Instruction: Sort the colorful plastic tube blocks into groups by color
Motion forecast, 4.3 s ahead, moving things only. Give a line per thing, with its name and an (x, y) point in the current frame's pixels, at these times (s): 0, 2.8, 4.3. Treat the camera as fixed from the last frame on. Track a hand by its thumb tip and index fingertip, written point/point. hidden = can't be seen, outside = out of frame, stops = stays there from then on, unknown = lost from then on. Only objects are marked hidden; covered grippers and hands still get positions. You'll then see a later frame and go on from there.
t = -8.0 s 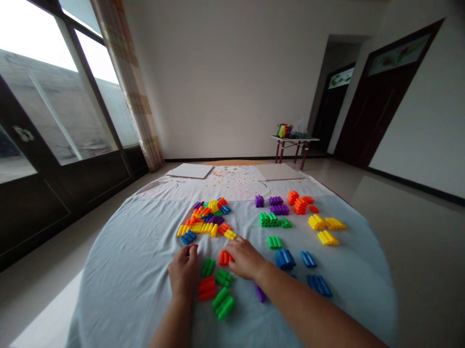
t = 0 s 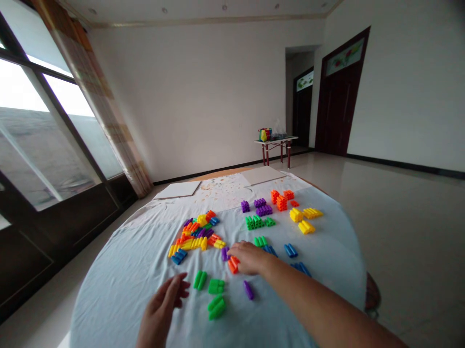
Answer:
orange tube block: (233, 264) hidden (273, 193)
orange tube block: (214, 239) (214, 239) (207, 261)
left hand: (179, 284)/(186, 282) (178, 266)/(180, 270) (179, 265)/(183, 267)
right hand: (237, 265)/(229, 261) (261, 196)/(252, 193) (211, 266)/(199, 261)

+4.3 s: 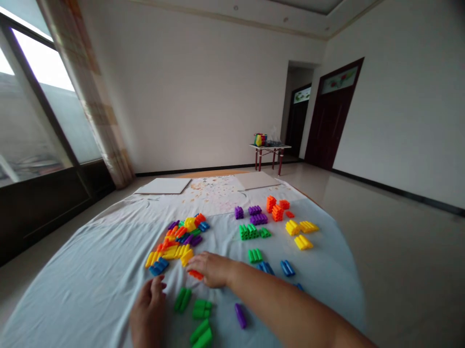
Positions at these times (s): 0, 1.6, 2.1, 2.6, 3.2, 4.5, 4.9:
orange tube block: (195, 274) (285, 199) (285, 204) stops
yellow tube block: (214, 258) (214, 258) (214, 258) (214, 258) (210, 271) (214, 297) (216, 301)
right hand: (200, 280)/(186, 274) (290, 200)/(284, 198) (291, 200)/(282, 195) (284, 207)/(274, 202) (209, 278)/(211, 269) (216, 307)/(206, 296) (196, 269)/(193, 256)

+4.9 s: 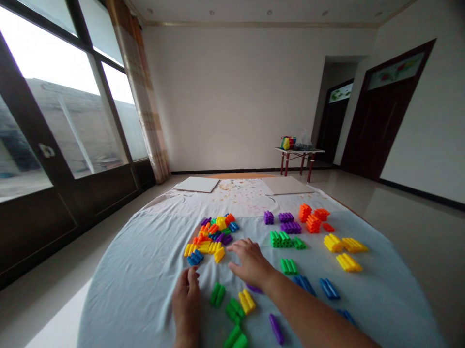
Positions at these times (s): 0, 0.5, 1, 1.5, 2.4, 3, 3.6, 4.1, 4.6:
pile of mixed-color tube blocks: (212, 237) (212, 237) (209, 245) (219, 258) (220, 275) (229, 281) (228, 289) (234, 304) (235, 305)
left hand: (194, 268)/(197, 269) (182, 274)/(184, 267) (181, 274)/(183, 267) (181, 274)/(183, 268) (176, 272)/(179, 266) (181, 270)/(184, 263) (173, 273)/(179, 264) (179, 271)/(188, 262) (191, 266)/(203, 263)
right hand: (230, 265)/(226, 252) (210, 222)/(220, 216) (222, 262)/(222, 251) (209, 224)/(214, 220) (216, 277)/(213, 268) (220, 258)/(227, 264) (196, 288)/(198, 277) (218, 288)/(216, 270) (236, 289)/(236, 267)

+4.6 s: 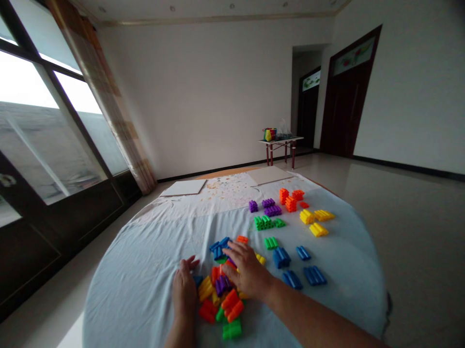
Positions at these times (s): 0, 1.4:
left hand: (183, 262)/(195, 259) (172, 260)/(184, 262)
right hand: (224, 271)/(223, 254) (249, 260)/(243, 255)

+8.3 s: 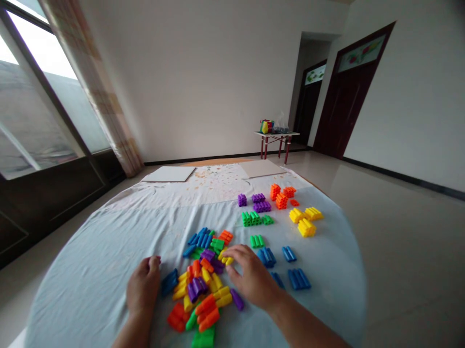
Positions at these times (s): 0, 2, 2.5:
yellow tube block: (226, 257) (271, 213) (315, 204)
right hand: (234, 265)/(224, 256) (276, 223)/(276, 208) (314, 207)/(317, 204)

